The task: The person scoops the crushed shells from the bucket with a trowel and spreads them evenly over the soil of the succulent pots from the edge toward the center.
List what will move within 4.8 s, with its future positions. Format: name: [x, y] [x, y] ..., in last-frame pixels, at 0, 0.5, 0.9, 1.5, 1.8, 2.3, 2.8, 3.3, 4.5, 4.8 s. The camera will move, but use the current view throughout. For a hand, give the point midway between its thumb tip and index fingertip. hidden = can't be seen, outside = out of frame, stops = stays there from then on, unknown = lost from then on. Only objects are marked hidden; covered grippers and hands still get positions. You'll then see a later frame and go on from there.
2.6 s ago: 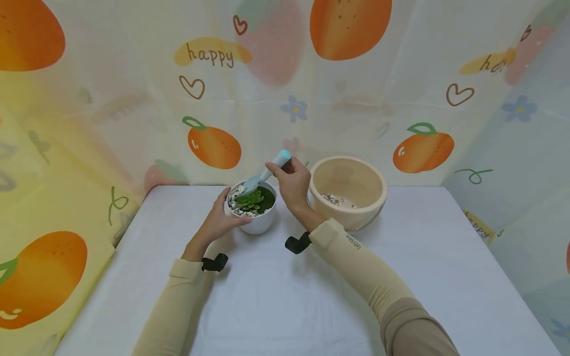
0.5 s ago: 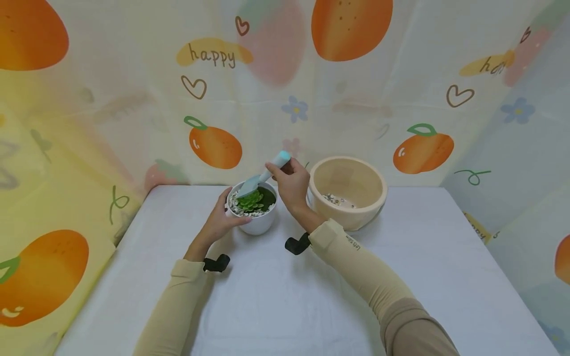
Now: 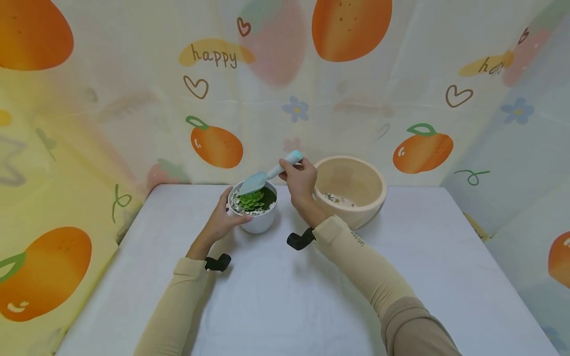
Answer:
light blue trowel: [271, 174] [275, 171] [280, 169] [300, 163] [312, 159] [328, 157] [345, 155] [361, 154] [359, 167] [356, 174]
right hand: [277, 159] [283, 158] [289, 156] [312, 148] [327, 144] [344, 141] [364, 138] [376, 138] [362, 149] [355, 157]

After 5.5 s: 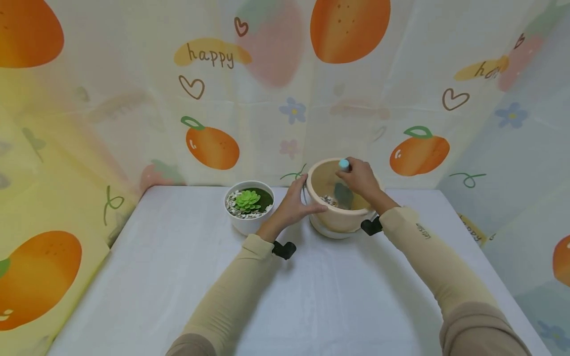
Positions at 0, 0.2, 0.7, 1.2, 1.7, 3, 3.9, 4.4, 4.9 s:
light blue trowel: [344, 183] [335, 185] [336, 189] [338, 188] [342, 187] [345, 185] [358, 175] [370, 174] [369, 175]
right hand: [334, 171] [326, 173] [327, 179] [330, 174] [337, 173] [344, 169] [372, 158] [386, 154] [385, 157]

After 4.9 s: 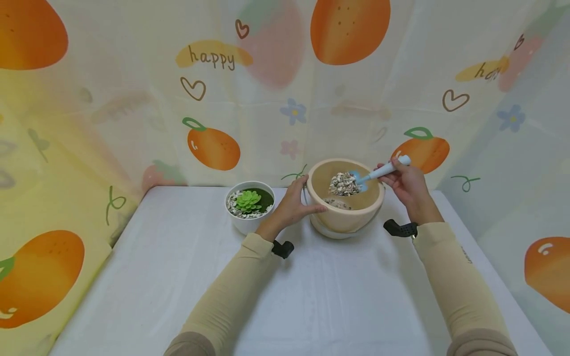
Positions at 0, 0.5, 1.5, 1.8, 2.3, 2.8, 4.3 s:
light blue trowel: [369, 176] [370, 177] [367, 177] [364, 176] [358, 175] [348, 175] [306, 172]
left hand: [310, 190] [311, 190] [306, 189] [300, 187] [287, 185] [275, 184] [238, 189]
right hand: [386, 158] [387, 159] [384, 160] [382, 159] [376, 159] [367, 159] [325, 158]

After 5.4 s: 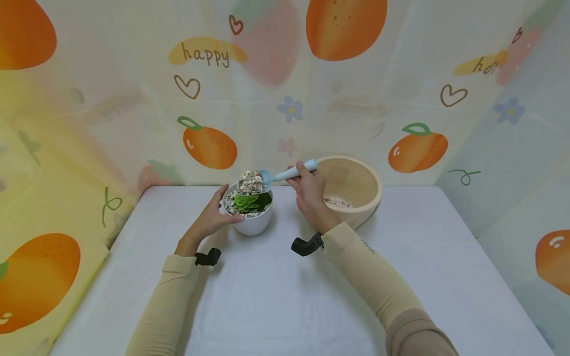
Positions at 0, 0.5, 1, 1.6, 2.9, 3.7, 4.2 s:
light blue trowel: [277, 177] [272, 181] [269, 181] [269, 184] [265, 185] stops
right hand: [293, 162] [287, 165] [280, 167] [280, 169] [275, 168] stops

